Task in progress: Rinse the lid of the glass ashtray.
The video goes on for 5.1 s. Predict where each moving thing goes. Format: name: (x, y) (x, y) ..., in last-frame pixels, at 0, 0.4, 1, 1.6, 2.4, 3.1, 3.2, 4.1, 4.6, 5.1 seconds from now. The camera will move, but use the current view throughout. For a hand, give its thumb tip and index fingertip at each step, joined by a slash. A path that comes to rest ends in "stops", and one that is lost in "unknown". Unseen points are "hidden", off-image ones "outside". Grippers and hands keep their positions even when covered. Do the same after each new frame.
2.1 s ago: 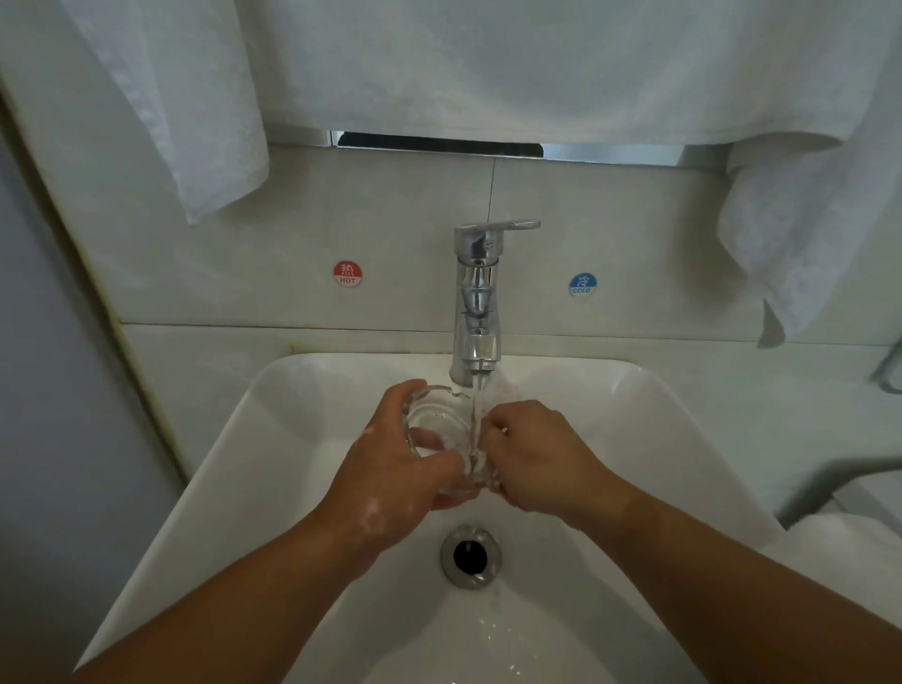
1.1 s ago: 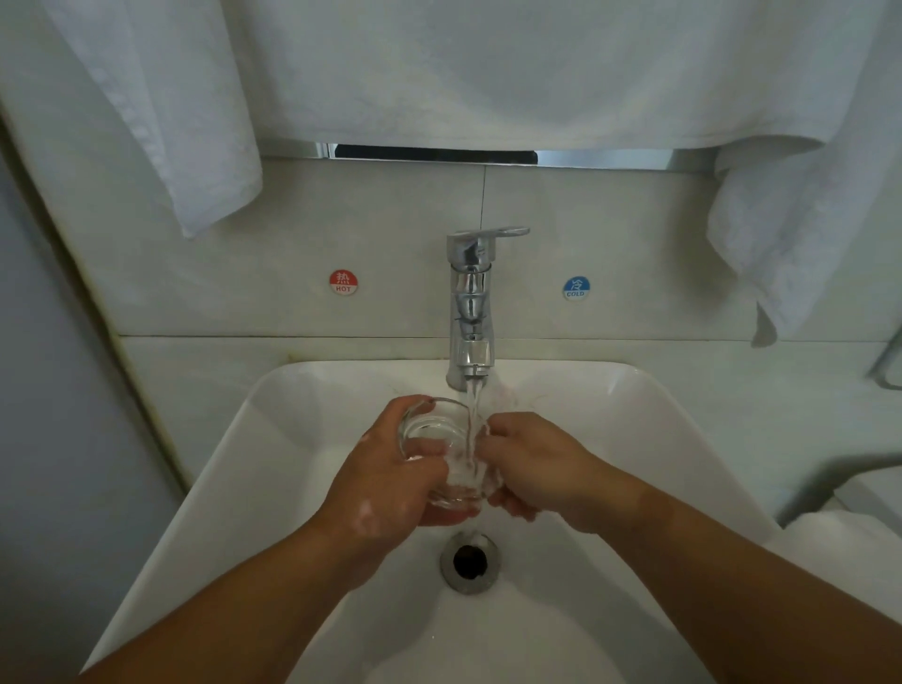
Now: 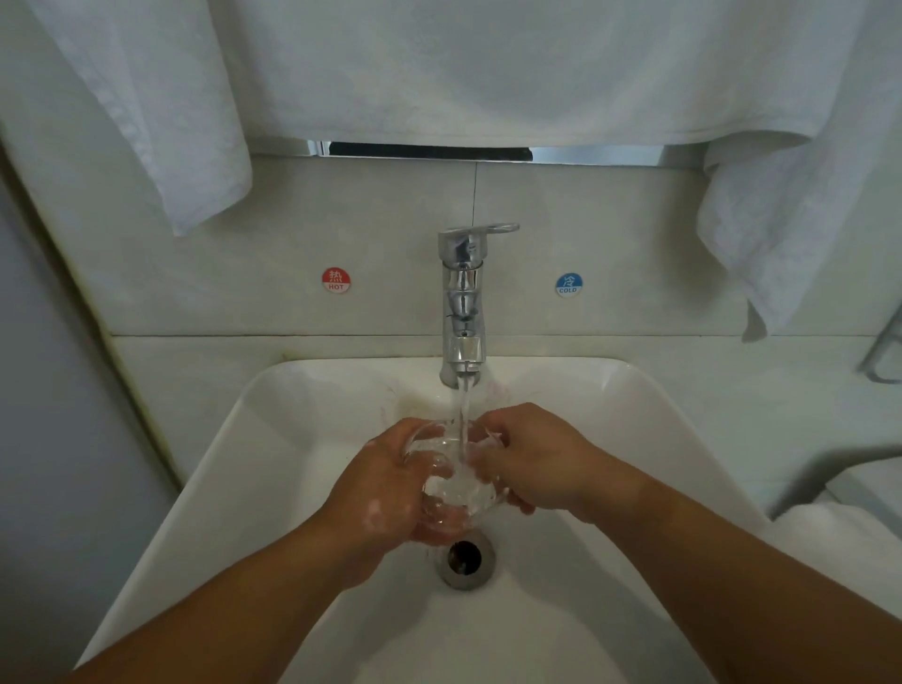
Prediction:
clear glass ashtray lid: (455, 472) (453, 459) (454, 459) (458, 451) (491, 455) (461, 440) (459, 441) (456, 431) (461, 422) (459, 437)
left hand: (442, 448)/(460, 425) (437, 452)/(456, 414) (497, 514)/(447, 389) (502, 503)/(458, 397) (442, 426)/(446, 416) (432, 407)/(439, 386) (429, 408)/(436, 385) (422, 406)/(422, 374) (475, 446)/(442, 384) (459, 427)/(447, 379)
right hand: (468, 453)/(467, 456) (461, 470)/(455, 447) (436, 405)/(431, 427) (459, 410)/(437, 425) (501, 418)/(480, 433) (452, 398)/(455, 397) (438, 429)/(448, 402) (447, 480)/(442, 385) (475, 382)/(470, 397) (451, 423)/(447, 393)

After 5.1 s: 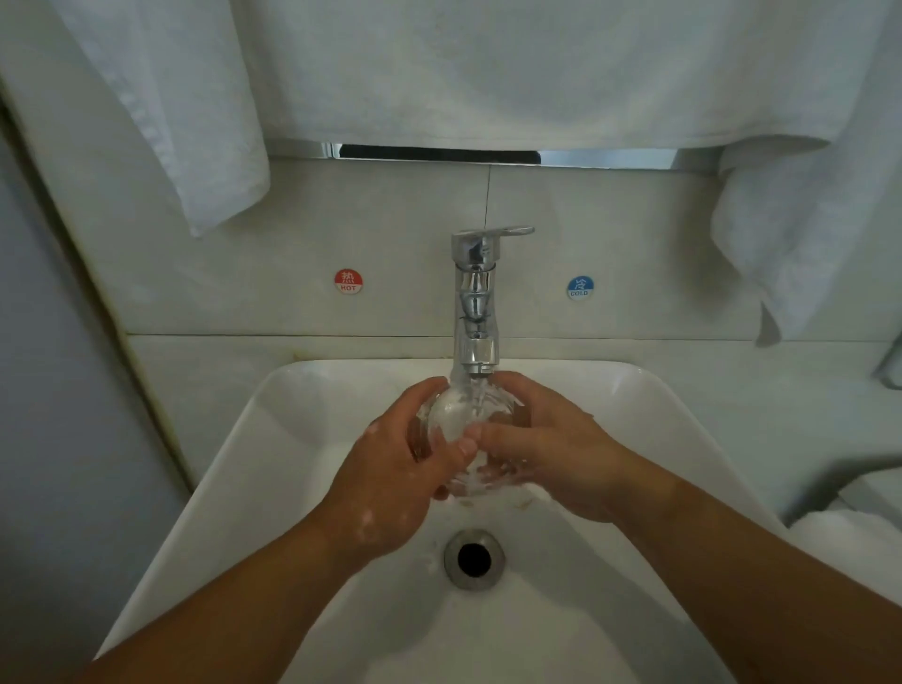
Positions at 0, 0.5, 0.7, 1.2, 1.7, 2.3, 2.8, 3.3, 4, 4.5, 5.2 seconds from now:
clear glass ashtray lid: (471, 439) (466, 443) (465, 429) (470, 440) (468, 439) (473, 431) (469, 464) (462, 437) (478, 471) (475, 482) (471, 450)
left hand: (472, 429)/(459, 381) (468, 426)/(463, 393) (456, 425)/(444, 387) (455, 438)/(459, 391) (482, 440)/(464, 390) (498, 466)/(453, 375) (497, 450)/(459, 418) (492, 442)/(446, 428) (500, 465)/(464, 446) (506, 475)/(464, 456) (492, 452)/(456, 421)
right hand: (463, 425)/(459, 395) (478, 386)/(473, 421) (462, 435)/(456, 405) (461, 418)/(457, 419) (482, 387)/(466, 406) (460, 417)/(462, 402) (447, 402)/(460, 429) (453, 398)/(466, 418) (437, 433)/(460, 437) (434, 450)/(452, 449) (472, 387)/(463, 425)

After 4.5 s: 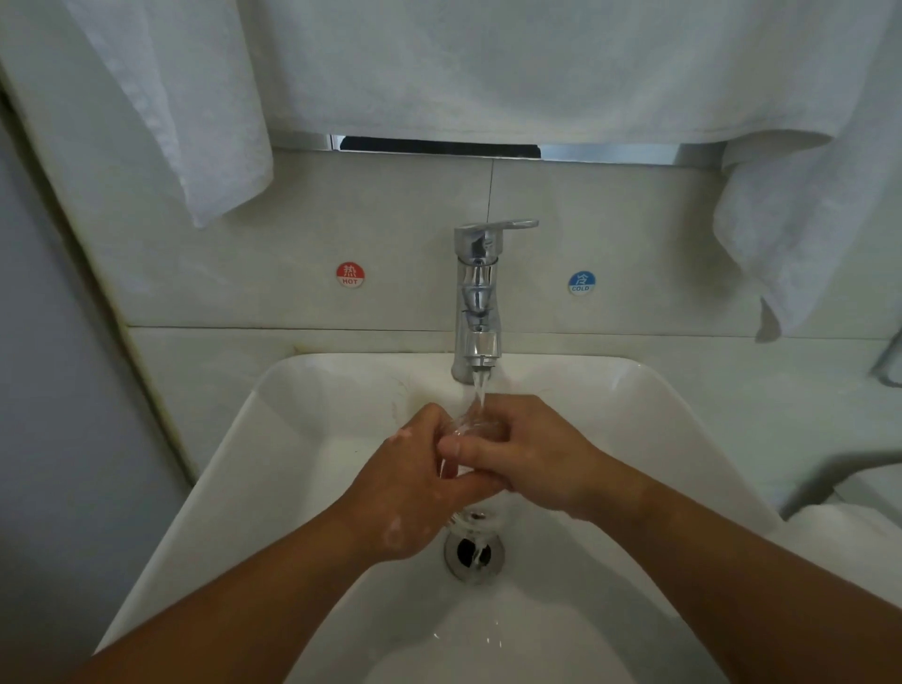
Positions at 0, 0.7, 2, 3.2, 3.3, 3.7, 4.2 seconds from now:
clear glass ashtray lid: (476, 475) (473, 443) (468, 447) (454, 428) (455, 443) (447, 433) (468, 465)
left hand: (508, 468)/(466, 450) (494, 445)/(458, 414) (480, 467)/(476, 446) (444, 430)/(440, 382) (457, 446)/(447, 392) (462, 438)/(431, 380) (449, 450)/(466, 430)
right hand: (436, 443)/(453, 442) (474, 381)/(465, 419) (473, 394)/(460, 420) (471, 441)/(464, 439) (486, 424)/(479, 453) (481, 436)/(474, 464) (505, 462)/(490, 463)

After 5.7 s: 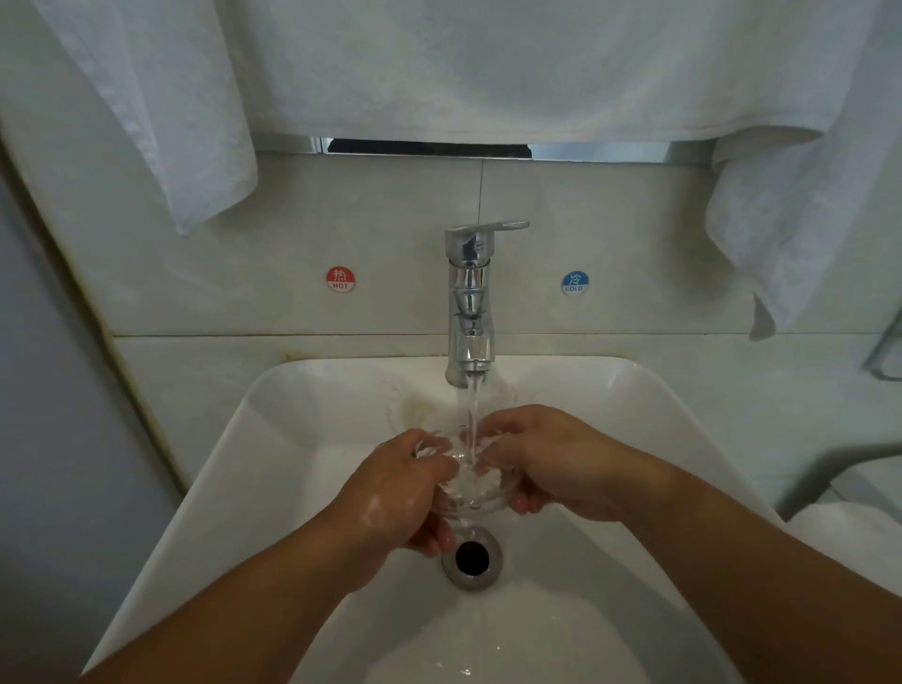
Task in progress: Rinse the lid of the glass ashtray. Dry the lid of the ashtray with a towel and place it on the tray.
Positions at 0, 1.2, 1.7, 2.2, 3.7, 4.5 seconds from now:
clear glass ashtray lid: (468, 471) (475, 460) (466, 465) (469, 450) (512, 509) (544, 492)
white hand towel: (851, 537) (851, 537) (851, 537) (851, 537) outside (539, 597)
left hand: (447, 460)/(465, 451) (502, 526)/(478, 411) (491, 532)/(463, 409) (516, 500)/(473, 394) (535, 602)/(521, 428) (598, 594)/(538, 385)
right hand: (487, 457)/(469, 460) (516, 288)/(506, 197) (497, 535)/(484, 468) (480, 528)/(482, 500) (845, 588)/(891, 519) (591, 423)/(524, 433)

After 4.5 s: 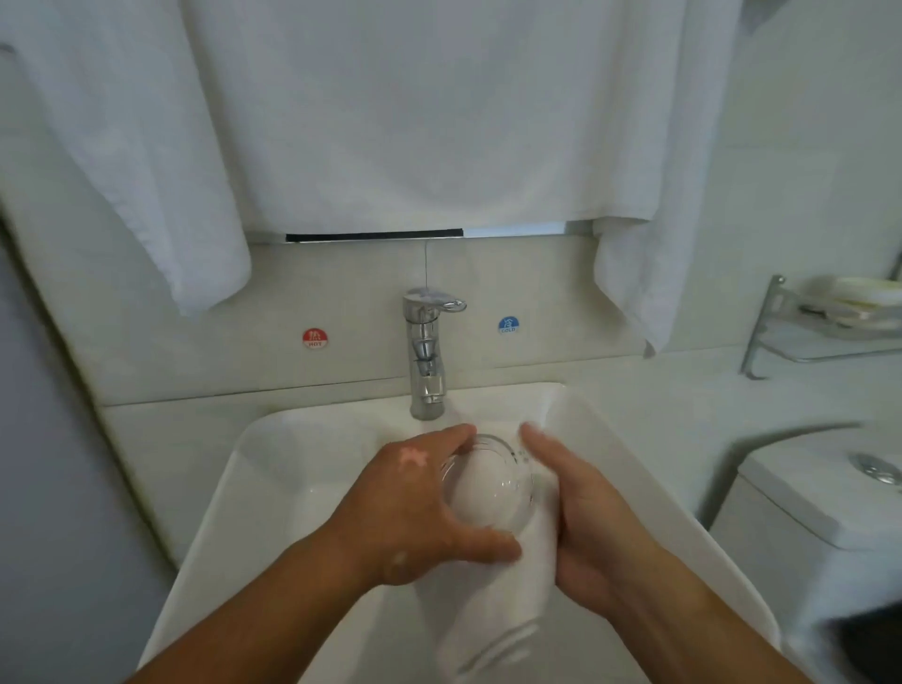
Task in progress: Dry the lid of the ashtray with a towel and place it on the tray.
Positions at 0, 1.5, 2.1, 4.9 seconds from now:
clear glass ashtray lid: (489, 488) (489, 494) (475, 488) (511, 458)
white hand towel: (490, 564) (469, 531) (447, 519) (459, 491)
left hand: (528, 550)/(480, 410) (478, 488)/(468, 447) (473, 488)/(464, 437) (446, 437)/(467, 436)
right hand: (515, 432)/(473, 448) (492, 490)/(487, 440) (474, 415)/(467, 425) (503, 410)/(507, 389)

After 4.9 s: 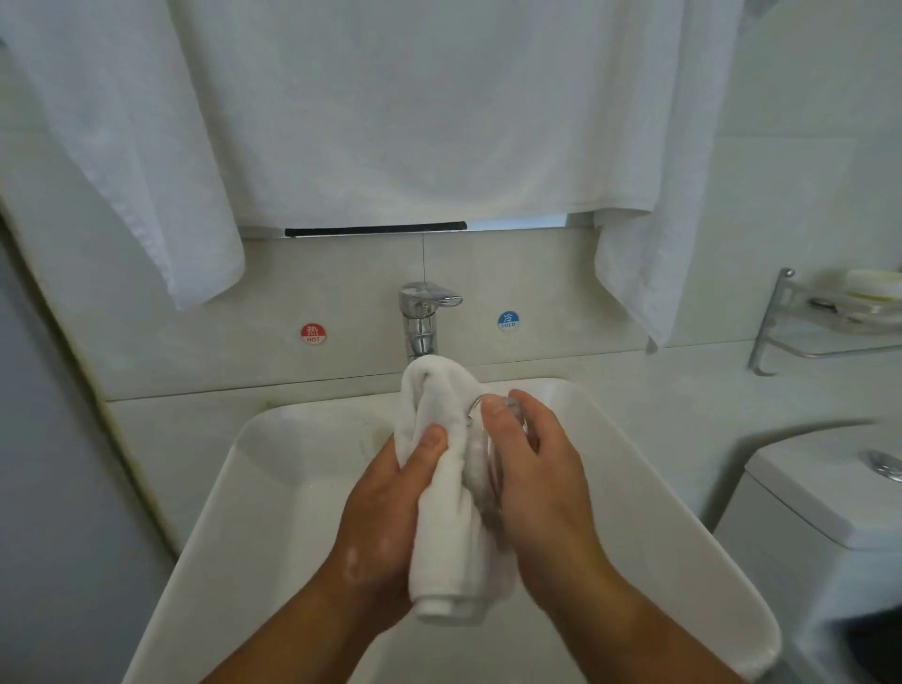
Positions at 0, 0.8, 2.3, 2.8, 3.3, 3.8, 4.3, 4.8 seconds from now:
clear glass ashtray lid: (505, 454) (455, 514) (543, 442) (530, 492) (521, 474) (513, 488) (507, 534) (522, 454)
white hand towel: (451, 487) (420, 478) (500, 480) (484, 487) (469, 497) (463, 501) (454, 513) (471, 499)
left hand: (439, 432)/(460, 431) (390, 429)/(417, 426) (507, 413)/(509, 412) (476, 408)/(513, 418) (459, 432)/(505, 442) (450, 445)/(493, 436) (454, 441)/(488, 449) (462, 437)/(469, 427)
right hand: (495, 406)/(503, 384) (447, 543)/(444, 510) (530, 440)/(527, 377) (501, 501)/(494, 398) (492, 460)/(485, 395) (483, 511)/(480, 412) (485, 557)/(464, 466) (509, 436)/(516, 378)

